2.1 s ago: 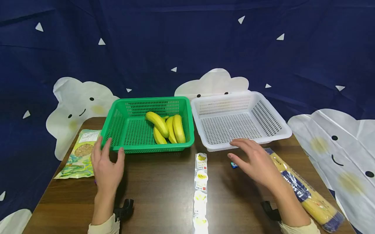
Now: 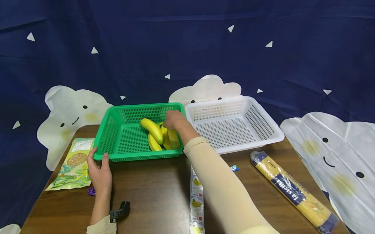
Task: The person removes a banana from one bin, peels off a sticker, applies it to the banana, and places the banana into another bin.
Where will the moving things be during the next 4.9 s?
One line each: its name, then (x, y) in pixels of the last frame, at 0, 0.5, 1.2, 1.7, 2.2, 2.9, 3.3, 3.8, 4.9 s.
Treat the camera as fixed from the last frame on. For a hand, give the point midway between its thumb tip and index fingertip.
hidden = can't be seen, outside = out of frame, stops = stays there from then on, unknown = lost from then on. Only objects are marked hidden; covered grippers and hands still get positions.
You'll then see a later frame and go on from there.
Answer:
yellow banana: (173, 137) (172, 138) (169, 135) (165, 130) (168, 133) (186, 150) (198, 170) (207, 181) (221, 194)
left hand: (111, 148) (111, 149) (112, 148) (112, 148) (112, 148) (112, 149) (112, 148) (111, 148) (125, 149)
right hand: (175, 122) (176, 128) (171, 121) (166, 118) (168, 121) (189, 143) (202, 162) (213, 177) (220, 179)

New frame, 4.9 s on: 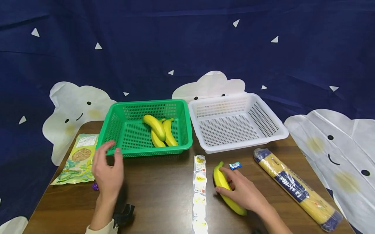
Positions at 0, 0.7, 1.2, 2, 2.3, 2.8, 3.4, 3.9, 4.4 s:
strip of banana stickers: (200, 194) (200, 194) (199, 195) (199, 203) (198, 206) (197, 207) (192, 207) (193, 207) (196, 208)
white banana label sticker: (200, 163) (200, 163) (200, 163) (198, 173) (197, 177) (197, 178) (194, 182) (196, 186) (198, 189)
left hand: (129, 145) (206, 174) (206, 181) (205, 195) (205, 197) (204, 171) (202, 175) (200, 177) (202, 179)
right hand: (224, 176) (225, 176) (224, 176) (224, 176) (223, 176) (220, 175) (219, 175) (215, 175) (207, 183)

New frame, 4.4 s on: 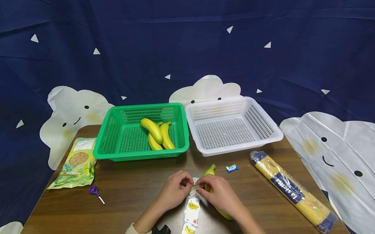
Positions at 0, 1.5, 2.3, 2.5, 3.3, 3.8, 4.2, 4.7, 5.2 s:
yellow banana: (214, 194) (214, 194) (217, 195) (217, 195) (216, 195) (215, 195) (215, 194) (218, 189) (219, 181)
white banana label sticker: (194, 190) (211, 185) (213, 189) (213, 190) (212, 190) (212, 190) (212, 190) (218, 187) (221, 178)
left hand: (199, 181) (212, 177) (214, 182) (214, 182) (214, 180) (208, 156) (213, 149) (211, 148) (210, 148)
right hand: (204, 185) (221, 179) (222, 186) (221, 186) (220, 186) (219, 187) (218, 185) (223, 180) (227, 172)

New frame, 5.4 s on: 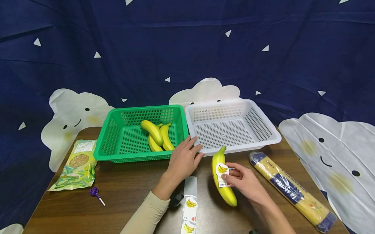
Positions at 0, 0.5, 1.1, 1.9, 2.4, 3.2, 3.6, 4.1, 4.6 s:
yellow banana: (221, 178) (225, 151) (217, 130) (208, 129) (205, 131) (202, 138) (201, 137) (202, 134) (202, 134)
white banana label sticker: (223, 174) (226, 147) (215, 125) (204, 124) (201, 127) (200, 132) stops
right hand: (228, 168) (231, 143) (223, 123) (213, 126) (210, 128) (208, 132) (209, 124) (213, 129) (213, 147)

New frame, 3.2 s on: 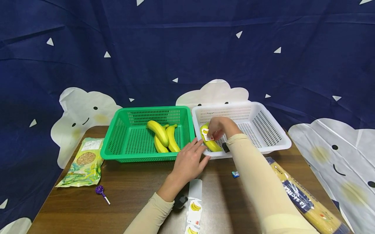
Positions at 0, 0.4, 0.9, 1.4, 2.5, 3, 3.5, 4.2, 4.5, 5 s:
right hand: (214, 135) (215, 126) (219, 132) (219, 150) (220, 154) (220, 153) (211, 148) (199, 148) stops

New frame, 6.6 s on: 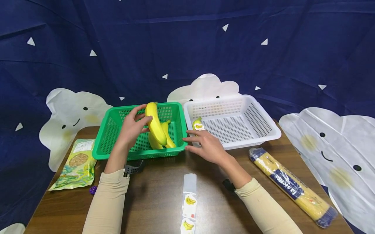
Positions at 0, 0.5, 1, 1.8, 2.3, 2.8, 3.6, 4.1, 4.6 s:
yellow banana: (154, 124) (166, 150) (168, 184) (167, 192) stops
left hand: (158, 111) (169, 136) (172, 165) (175, 176) (174, 178) stops
right hand: (192, 143) (192, 143) (192, 143) (192, 143) (192, 144) (195, 147) (196, 191) stops

